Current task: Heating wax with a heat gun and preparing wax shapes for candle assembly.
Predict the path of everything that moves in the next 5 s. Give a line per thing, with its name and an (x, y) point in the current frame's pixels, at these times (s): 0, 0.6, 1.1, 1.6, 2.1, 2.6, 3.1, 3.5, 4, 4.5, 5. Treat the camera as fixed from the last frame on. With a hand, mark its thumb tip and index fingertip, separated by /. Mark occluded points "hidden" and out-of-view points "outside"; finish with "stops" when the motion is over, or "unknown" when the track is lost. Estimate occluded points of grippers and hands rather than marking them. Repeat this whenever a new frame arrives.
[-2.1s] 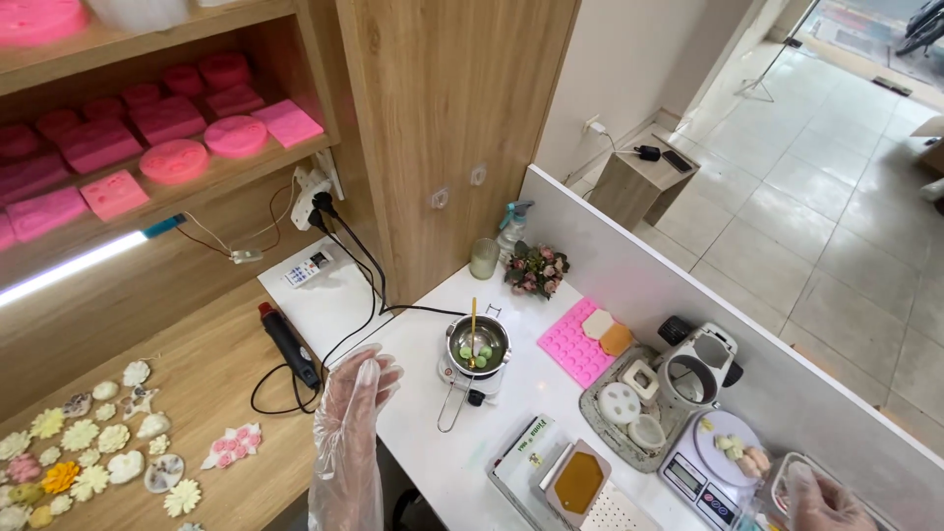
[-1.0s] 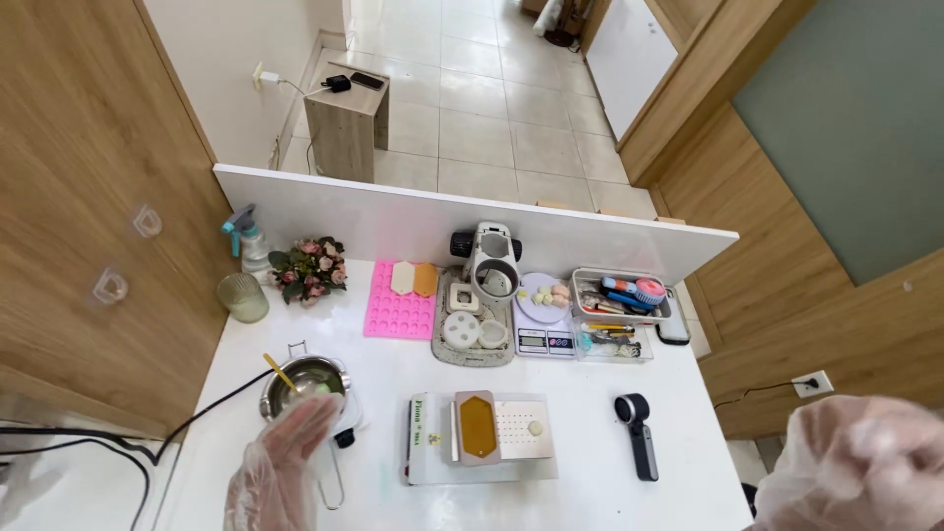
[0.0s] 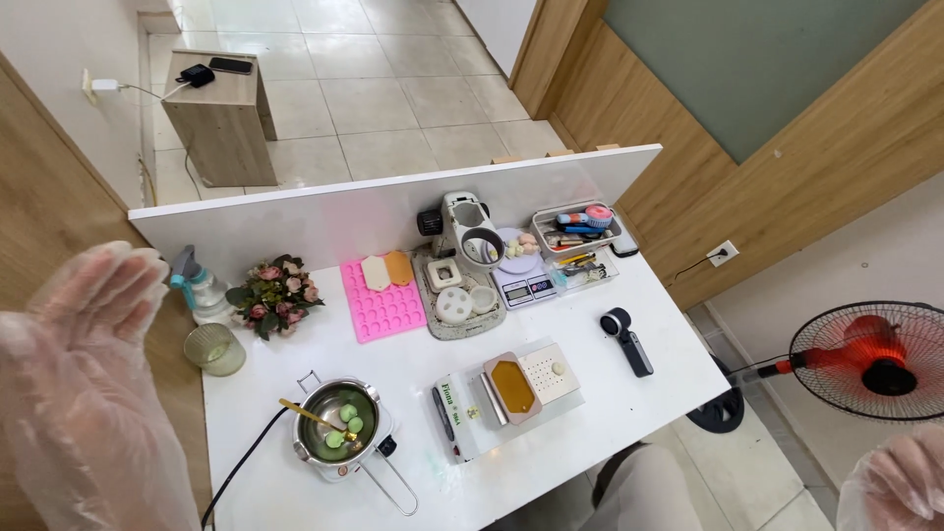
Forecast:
left hand: (16, 349)/(108, 283) (24, 374)/(90, 321) unknown
right hand: outside outside/(935, 423) outside outside outside/(935, 368) (905, 322)/(893, 318) (903, 323)/(898, 326) (922, 334)/(914, 340) (765, 327)/(756, 334) (648, 393)/(626, 397) (633, 496)/(616, 491)

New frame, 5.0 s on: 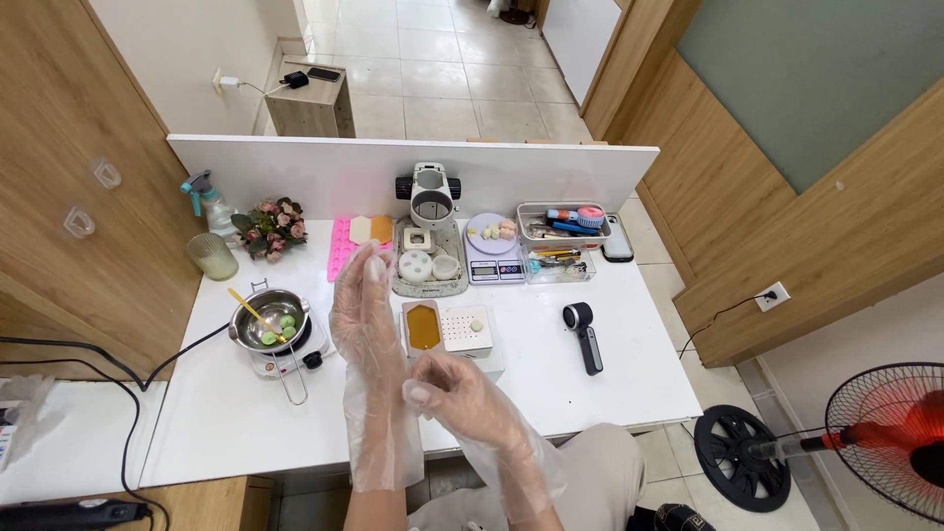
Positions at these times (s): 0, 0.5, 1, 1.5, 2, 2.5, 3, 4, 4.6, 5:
cream wax flower ball: (476, 324) (476, 324) (476, 324) (476, 324) (476, 324) (486, 319) (508, 308) (549, 331) (559, 333) (416, 321)
left hand: (375, 270)/(371, 251) (399, 270)/(386, 252) (327, 280)/(288, 258) (310, 315)/(314, 272) (382, 349)/(369, 320) (384, 376)/(376, 345) (386, 390)/(380, 360) (460, 369)/(458, 341) (481, 382)/(482, 355) (378, 357)/(381, 334)
right hand: (409, 384)/(417, 394) (407, 391)/(430, 405) (376, 404)/(396, 415) (477, 356)/(478, 363) (516, 337)/(519, 342) (482, 330)/(494, 313) (512, 317)/(522, 306) (549, 347)/(553, 328) (557, 348)/(561, 330) (419, 341)/(425, 324)

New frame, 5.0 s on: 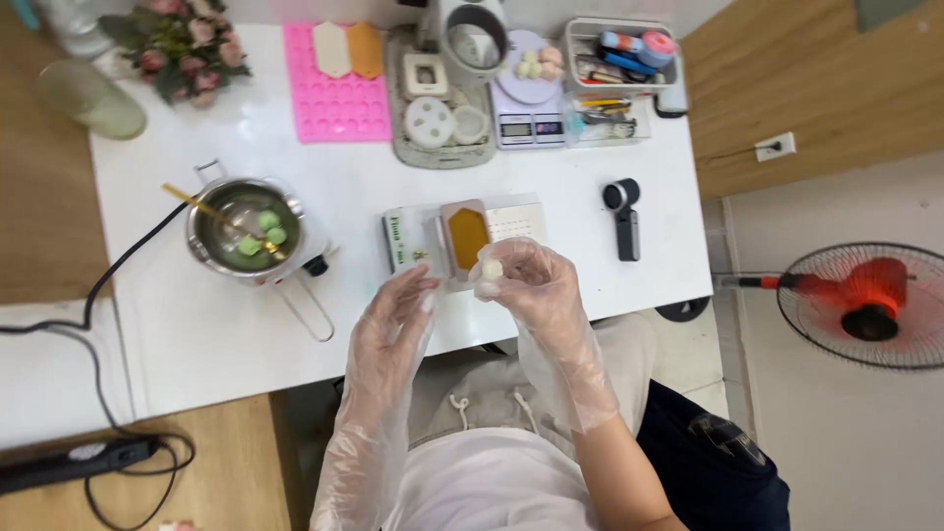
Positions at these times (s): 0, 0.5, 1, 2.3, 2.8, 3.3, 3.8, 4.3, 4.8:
cream wax flower ball: (491, 270) (350, 285) (363, 279) (530, 256) (521, 271) (442, 211) (405, 183) (416, 185) (417, 183)
left hand: (429, 304)/(423, 267) (296, 324)/(274, 302) (324, 316)/(340, 304) (473, 255)/(501, 241) (513, 286)/(501, 255) (417, 218)/(424, 211) (377, 190)/(384, 190) (389, 192)/(393, 194) (390, 190)/(393, 191)
right hand: (485, 286)/(488, 260) (381, 286)/(374, 273) (387, 281)/(381, 270) (511, 282)/(525, 249) (503, 307)/(513, 258) (541, 129)/(547, 107) (524, 72)/(542, 41) (517, 65)/(523, 42) (517, 80)/(519, 52)

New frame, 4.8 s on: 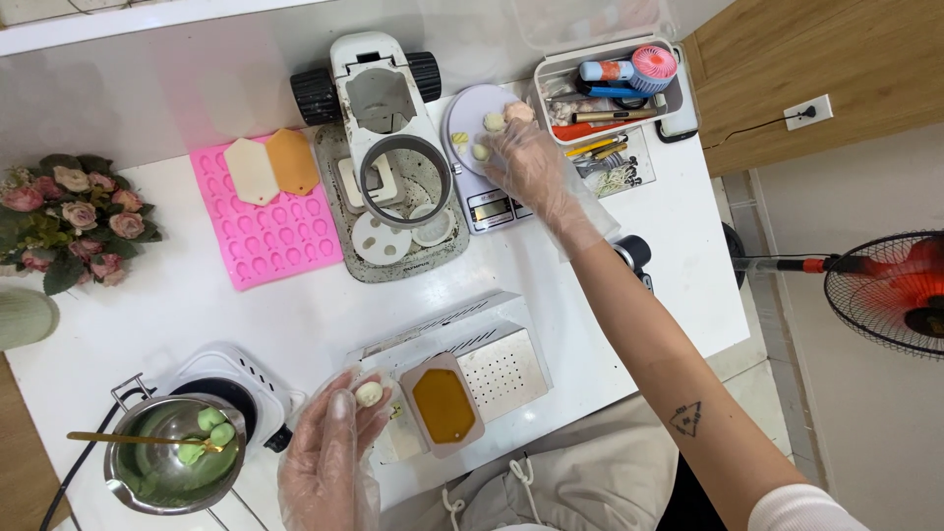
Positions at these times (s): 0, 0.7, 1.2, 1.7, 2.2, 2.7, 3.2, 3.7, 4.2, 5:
cream wax flower ball: (369, 392) (375, 390) (375, 389) (376, 389) (384, 388) (428, 379) (523, 376) (527, 403) (526, 370) (484, 221)
cream wax flower ball: (479, 150) (504, 162) (506, 156) (513, 154) (512, 151) (493, 152) stops
left hand: (338, 401)/(348, 380) (345, 399)/(356, 376) (348, 399)/(357, 375) (348, 397)/(358, 375) (354, 397)/(363, 372) (369, 381)/(400, 356) (442, 388)/(486, 338) (437, 383)/(479, 338) (415, 368)/(458, 332) (298, 397)/(347, 357)
right hand: (488, 168)/(485, 136) (498, 173)/(506, 158) (507, 176)/(516, 151) (505, 167)/(521, 147) (503, 163)/(520, 150) (558, 232)/(567, 222) (523, 402)/(540, 341) (514, 420)/(521, 377) (518, 376)/(525, 347) (469, 168)/(473, 152)

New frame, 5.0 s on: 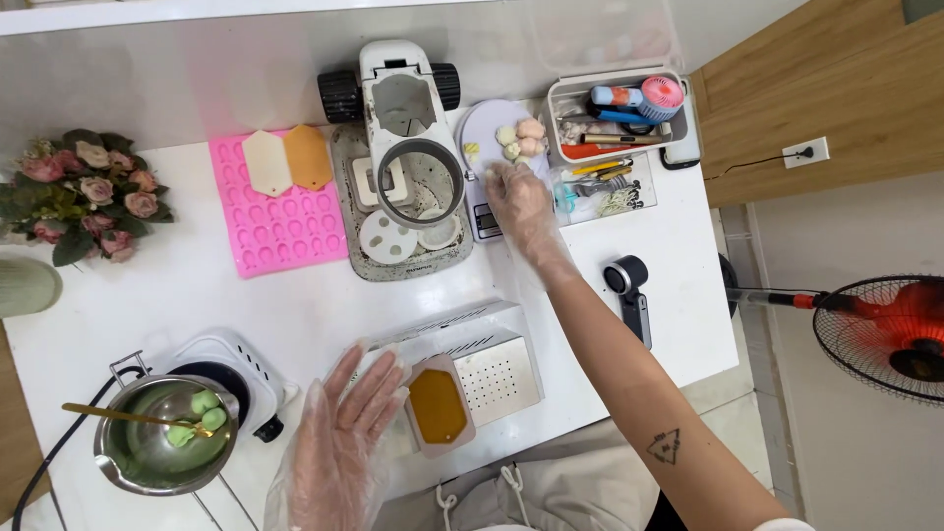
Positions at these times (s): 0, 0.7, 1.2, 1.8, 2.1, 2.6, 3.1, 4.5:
cream wax flower ball: (500, 232) (483, 155) (485, 157) (473, 178) stops
left hand: (313, 384)/(360, 351) (329, 358)/(369, 330) (334, 367)/(374, 341) (348, 379)/(388, 341) (343, 418)/(390, 365) outside/(225, 434) outside/(137, 500) outside
right hand: (488, 181)/(493, 166) (482, 170)/(486, 150) (483, 171)/(488, 146) (537, 277)/(545, 258) (604, 357)/(617, 339) (850, 411)/(840, 380) (432, 484)/(423, 468) outside

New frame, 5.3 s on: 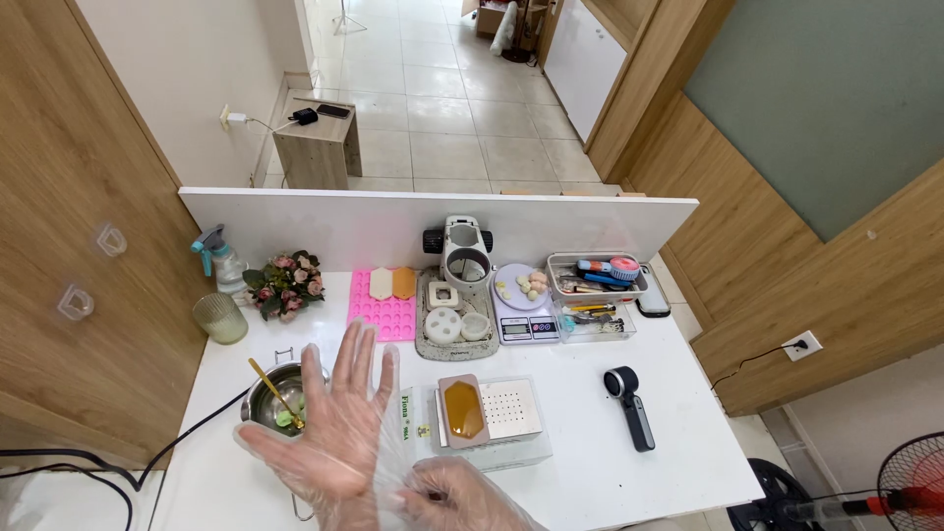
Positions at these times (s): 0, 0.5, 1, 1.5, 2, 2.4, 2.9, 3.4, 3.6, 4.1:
steel melting pot with wire handle: (277, 401) (277, 401) (277, 401) (277, 401) (302, 386) (301, 387) (298, 379) (298, 373) stops
gold stirring spoon: (273, 389) (273, 389) (273, 389) (273, 389) (273, 389) (285, 371) (284, 363) (282, 347) (297, 368) (303, 366)
left hand: (228, 435)/(305, 341) (117, 501)/(173, 380) (130, 508)/(196, 443) (315, 451)/(339, 448) (336, 443)/(352, 450) (332, 443)/(347, 459) (327, 437)/(343, 453) stops
right hand: (401, 498)/(426, 514) (333, 530)/outside (368, 524)/(394, 529) (370, 461)/(387, 472) (291, 355)/(300, 319) (265, 356)/(282, 351) (290, 347)/(298, 352) (286, 330)/(300, 336) (297, 341)/(313, 353) (300, 346)/(315, 352)

